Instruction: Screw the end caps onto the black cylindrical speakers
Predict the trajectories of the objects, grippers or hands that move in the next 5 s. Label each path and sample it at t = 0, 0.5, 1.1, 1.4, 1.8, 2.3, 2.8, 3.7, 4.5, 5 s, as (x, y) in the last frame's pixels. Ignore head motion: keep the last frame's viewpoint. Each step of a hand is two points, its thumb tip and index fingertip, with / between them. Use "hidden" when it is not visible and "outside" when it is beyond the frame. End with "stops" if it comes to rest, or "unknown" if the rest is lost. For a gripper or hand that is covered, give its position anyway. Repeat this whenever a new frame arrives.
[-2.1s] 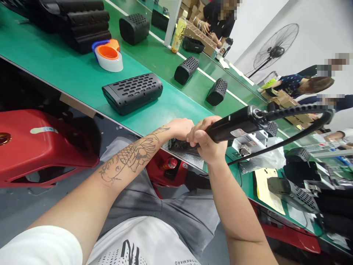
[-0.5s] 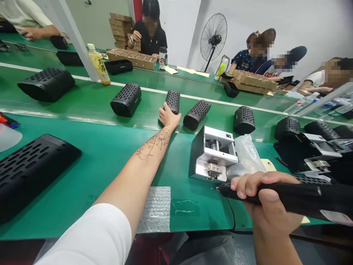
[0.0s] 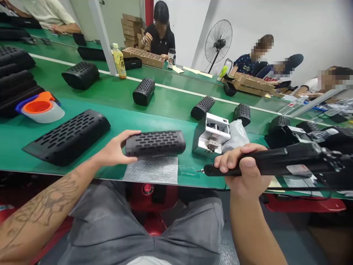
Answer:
black electric screwdriver: (268, 162) (209, 154) (207, 158) (221, 148) (240, 134) (196, 162) (172, 155) (238, 131) (137, 160) (144, 157)
black perforated speaker: (156, 144) (155, 163) (154, 162) (154, 162) (158, 160) (160, 159) (159, 160) (162, 160) (157, 159) (155, 161)
left hand: (138, 156)/(140, 132) (132, 180)/(140, 153) (134, 181)/(140, 151) (135, 179)/(138, 151) (141, 178)/(139, 149) (143, 179)/(139, 149) (145, 180)/(141, 150) (146, 178)/(141, 151) (149, 180)/(144, 151) (150, 179)/(144, 151)
right hand: (244, 156)/(241, 153) (186, 152)/(195, 149) (172, 167)/(188, 160) (200, 144)/(206, 142) (225, 124)/(230, 129) (182, 172)/(180, 153) (143, 164)/(163, 154) (225, 119)/(230, 126) (101, 172)/(133, 156) (102, 180)/(136, 167)

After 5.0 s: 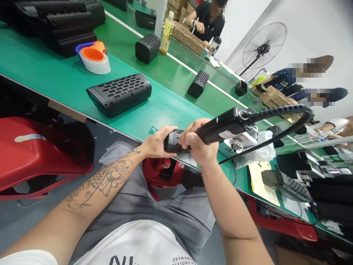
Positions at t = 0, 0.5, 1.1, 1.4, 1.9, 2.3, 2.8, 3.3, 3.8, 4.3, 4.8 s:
black electric screwdriver: (218, 129) (276, 137) (279, 144) (290, 155) (261, 145) (257, 146) (274, 139) (277, 145) (245, 132) (240, 134) (283, 131)
black perforated speaker: (179, 142) (181, 145) (183, 141) (184, 141) (185, 141) (184, 141) (187, 143) (186, 142) (185, 142) (186, 142) (189, 143)
left hand: (174, 155)/(178, 129) (179, 169)/(172, 145) (187, 154)/(198, 135) (186, 154)/(200, 135) (187, 154)/(200, 135) (188, 153)/(200, 134) (191, 158)/(198, 133) (178, 153)/(189, 131) (178, 153)/(189, 132) (178, 153)/(188, 132) (182, 153)/(190, 132)
right hand: (183, 135)/(192, 137) (255, 129)/(242, 126) (272, 133)/(267, 137) (276, 147)/(263, 145) (235, 141)/(235, 143) (230, 145)/(230, 146) (269, 125)/(267, 133) (266, 139)/(255, 136) (218, 130)/(221, 132) (208, 137)/(213, 138) (270, 119)/(266, 128)

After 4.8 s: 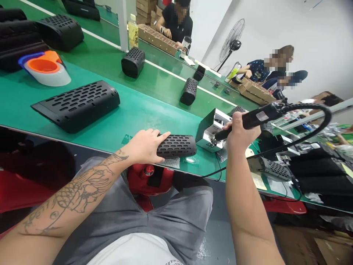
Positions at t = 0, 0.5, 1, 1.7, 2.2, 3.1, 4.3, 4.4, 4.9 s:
black electric screwdriver: (248, 121) (251, 133) (176, 126) (174, 128) (204, 132) (282, 139) (238, 145) (231, 142) (212, 134)
black perforated speaker: (168, 146) (171, 146) (162, 147) (162, 147) (162, 146) (225, 109) stops
black perforated speaker: (189, 91) (189, 91) (189, 91) (189, 91) (189, 91) (189, 91) (160, 147) (159, 147) (158, 144)
left hand: (162, 158)/(169, 134) (157, 161)/(155, 132) (158, 161)/(157, 134) (159, 161)/(158, 135) (152, 160)/(154, 134) (212, 107)/(208, 97) (137, 157)/(148, 133) stops
right hand: (234, 111)/(235, 119) (240, 124)/(234, 127) (157, 131)/(165, 125) (140, 142)/(159, 138) (183, 144)/(182, 137) (284, 140)/(269, 137) (220, 143)/(216, 140) (212, 140)/(210, 138) (184, 142)/(192, 142)

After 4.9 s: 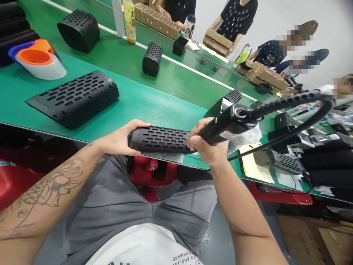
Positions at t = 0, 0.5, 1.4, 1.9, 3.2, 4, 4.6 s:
black electric screwdriver: (221, 127) (227, 133) (270, 129) (217, 123) (264, 113) (196, 123) (176, 128)
black perforated speaker: (160, 140) (161, 139) (169, 139) stops
left hand: (140, 153)/(151, 126) (143, 153)/(150, 125) (153, 155)/(151, 124) (154, 155)/(153, 125) (154, 153)/(150, 127) (158, 154)/(153, 126) (160, 155)/(155, 127)
right hand: (188, 137)/(197, 136) (195, 138)/(204, 138) (265, 120)/(250, 121) (194, 124)/(198, 123) (250, 99)/(250, 111) (178, 138)/(173, 121) (144, 143)/(158, 135)

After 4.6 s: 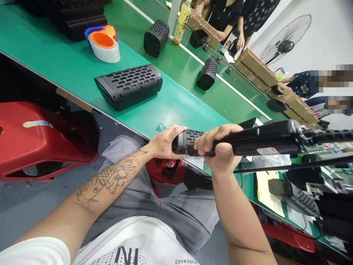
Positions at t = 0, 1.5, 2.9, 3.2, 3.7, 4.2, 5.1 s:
black electric screwdriver: (251, 141) (338, 179) (304, 146) (298, 154) (300, 153) (299, 151) (349, 206)
black perforated speaker: (192, 143) (192, 142) (195, 143) (195, 143) (195, 143) (195, 143) (199, 144)
left hand: (182, 155)/(187, 128) (193, 155)/(210, 136) (196, 157)/(210, 134) (185, 152)/(198, 128) (186, 152)/(198, 129) (186, 153)/(198, 129) (227, 178)/(214, 182)
right hand: (215, 147)/(215, 140) (325, 167)/(299, 159) (299, 131)/(291, 140) (293, 140)/(284, 145) (299, 139)/(287, 146) (286, 144)/(260, 138) outside/(326, 194)

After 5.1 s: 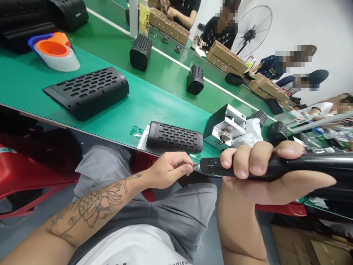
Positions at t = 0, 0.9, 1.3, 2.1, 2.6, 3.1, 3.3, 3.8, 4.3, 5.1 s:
black electric screwdriver: (287, 168) (312, 215) (316, 195) (278, 137) (290, 156) (259, 133) (244, 127) (225, 131) (228, 131) (272, 132)
black perforated speaker: (195, 79) (195, 79) (195, 79) (209, 79) (185, 81) (137, 100) (132, 104) (124, 104) stops
left hand: (199, 167)/(191, 173) (206, 186)/(193, 187) (224, 116)/(222, 114) (211, 96)/(200, 76) (179, 86)/(174, 73) (129, 120)/(119, 95) (122, 127)/(114, 101) (161, 148)/(165, 123) (160, 149)/(163, 124) (162, 150)/(162, 123)
right hand: (332, 179)/(272, 161) (342, 222)/(301, 203) (319, 181)/(301, 177) (261, 128)/(258, 132) (290, 155)/(284, 148) (228, 128)/(223, 126) (216, 122)/(214, 123) (191, 132)/(200, 134) (205, 127)/(207, 132) (273, 126)/(248, 123)

